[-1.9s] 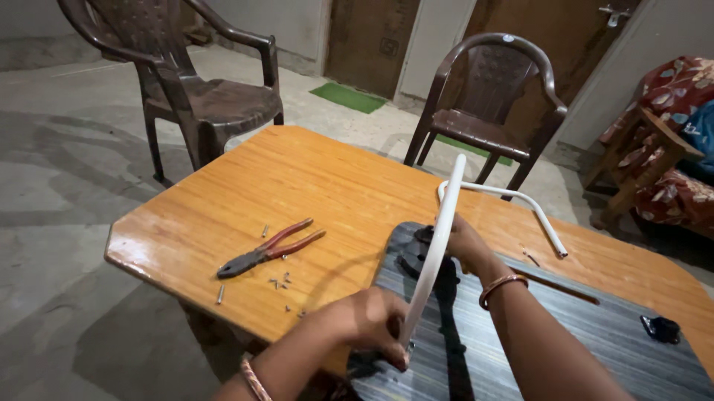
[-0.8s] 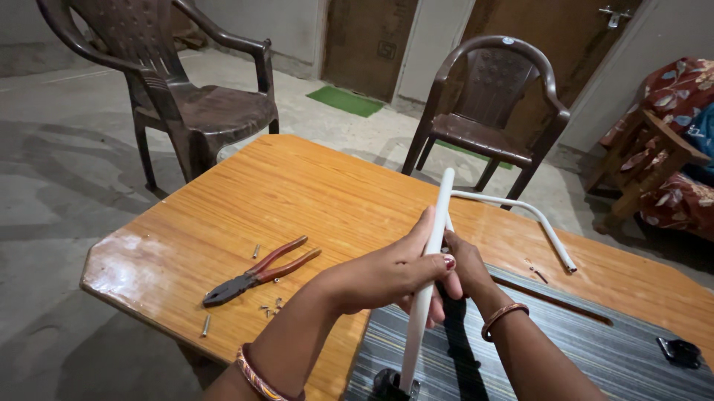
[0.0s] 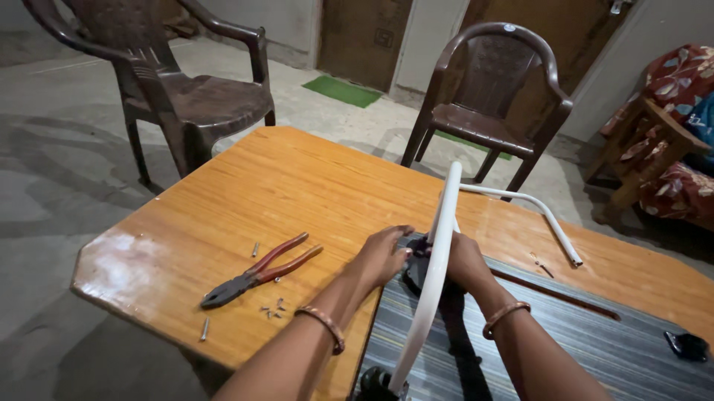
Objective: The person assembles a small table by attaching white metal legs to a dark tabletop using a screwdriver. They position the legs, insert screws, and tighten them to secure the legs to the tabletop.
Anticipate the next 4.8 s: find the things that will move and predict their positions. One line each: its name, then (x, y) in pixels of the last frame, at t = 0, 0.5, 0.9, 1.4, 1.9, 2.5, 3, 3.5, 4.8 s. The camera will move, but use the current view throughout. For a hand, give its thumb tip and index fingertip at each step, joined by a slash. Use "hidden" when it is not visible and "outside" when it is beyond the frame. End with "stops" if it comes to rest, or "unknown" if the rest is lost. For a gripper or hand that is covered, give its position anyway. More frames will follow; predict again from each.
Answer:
white U-shaped metal leg with black brackets: (444, 234) (429, 237) (437, 241) (407, 232) (437, 238) (446, 239) (468, 239) (483, 225) (470, 232)
small yellow screwdriver: hidden (471, 253) (459, 252) (463, 248) (460, 248) hidden hidden (439, 237) hidden
left hand: (405, 251)/(410, 230) (426, 249)/(425, 234) (421, 249)/(428, 235) (413, 243)/(417, 239) (418, 252)/(426, 236) (415, 248)/(424, 234) (367, 238)/(374, 228) (263, 290)/(268, 286) (388, 254)/(396, 249)
right hand: (434, 251)/(436, 243) (451, 243)/(442, 242) (441, 258)/(436, 251) (445, 255)/(438, 250) (437, 252)/(434, 248) (431, 257)/(432, 247) (424, 259)/(431, 250) (419, 254)/(426, 247) (424, 258)/(431, 248)

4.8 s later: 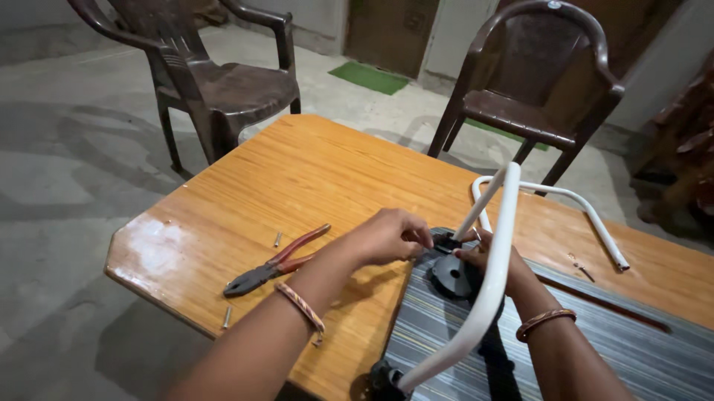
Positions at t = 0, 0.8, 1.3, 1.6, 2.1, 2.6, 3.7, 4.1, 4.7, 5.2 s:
white U-shaped metal leg with black brackets: (504, 228) (436, 203) (420, 203) (423, 193) (434, 193) (486, 234) (530, 251) (527, 234) (526, 239) (531, 235)
small yellow screwdriver: hidden (468, 230) (460, 232) (459, 229) (466, 229) (539, 314) (523, 391) outside outside outside
small metal screw: hidden hidden hidden hidden hidden hidden outside outside (434, 400) outside
left hand: (418, 250)/(426, 245) (366, 339)/(378, 336) (381, 387)/(393, 372) (388, 379)/(395, 370) (380, 372)/(389, 357) (380, 363)/(385, 343) outside outside/(420, 353) outside/(430, 358) outside/(419, 340)
right hand: (454, 253)/(460, 244) (448, 249)/(455, 239) (439, 248)/(446, 237) (441, 247)/(447, 238) (445, 247)/(450, 236) (501, 273)/(499, 275) outside outside outside outside

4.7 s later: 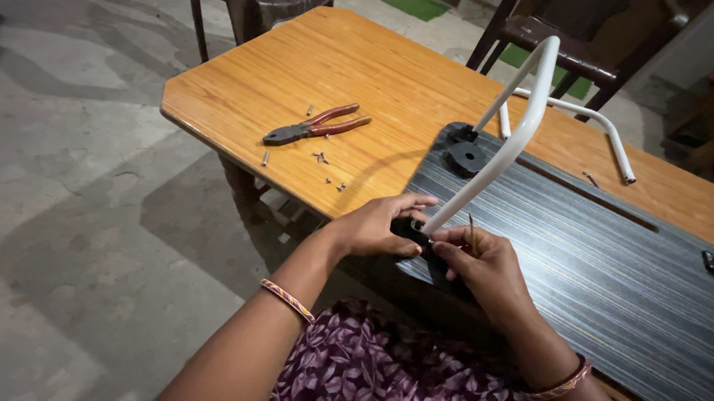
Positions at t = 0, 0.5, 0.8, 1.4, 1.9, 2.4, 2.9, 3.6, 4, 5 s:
white U-shaped metal leg with black brackets: (539, 91) (544, 91) (544, 91) (546, 89) (545, 89) (542, 84) (541, 86) (533, 80) stops
small yellow screwdriver: (474, 243) (462, 248) (468, 254) (467, 256) (464, 263) (486, 266) (486, 260) (467, 244) (459, 240) (455, 240)
left hand: (414, 254)/(435, 201) (419, 251)/(428, 191) (415, 256)/(432, 205) (421, 254)/(432, 208) (417, 251)/(437, 219) (425, 258)/(436, 225) stops
right hand: (438, 247)/(435, 243) (436, 252)/(438, 245) (436, 255)/(430, 249) (436, 257)/(438, 253) (440, 259)/(431, 247) (483, 280)/(467, 254) (489, 272)/(489, 260) (469, 250)/(474, 247) (459, 245)/(464, 238) (453, 238)/(465, 218)

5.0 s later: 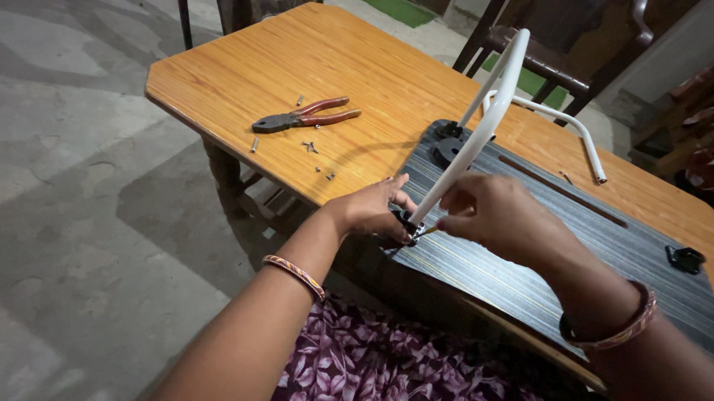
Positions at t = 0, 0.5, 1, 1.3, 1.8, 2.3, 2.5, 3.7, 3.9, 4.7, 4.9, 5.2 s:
small yellow screwdriver: (435, 228) (423, 231) (436, 224) (439, 215) (439, 213) (432, 215) (430, 213) (436, 212) (436, 211) (425, 220) (429, 216) (433, 213)
right hand: (434, 226)/(446, 208) (419, 224)/(425, 208) (443, 207)/(443, 198) (435, 210)/(467, 200) (442, 207)/(458, 184) (431, 220)/(447, 193) (431, 218)/(442, 194) (444, 205)/(461, 191) (447, 203)/(459, 190) (430, 211)/(435, 199) (435, 214)/(442, 192) (442, 207)/(448, 191)

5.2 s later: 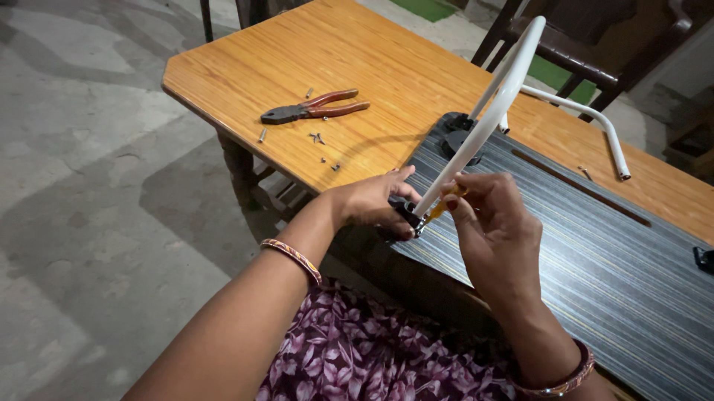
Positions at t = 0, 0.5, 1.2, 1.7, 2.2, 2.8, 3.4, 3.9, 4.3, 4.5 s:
white U-shaped metal leg with black brackets: (518, 68) (521, 69) (511, 68) (520, 68) (503, 68) (506, 67) (509, 65) (506, 65) stops
right hand: (451, 199)/(458, 183) (455, 199)/(460, 182) (455, 197)/(462, 183) (449, 202)/(457, 185) (440, 206)/(442, 196) (453, 205)/(465, 188) (456, 198)/(462, 185) (453, 188)/(457, 175) (458, 189)/(462, 170) (454, 195)/(462, 178)

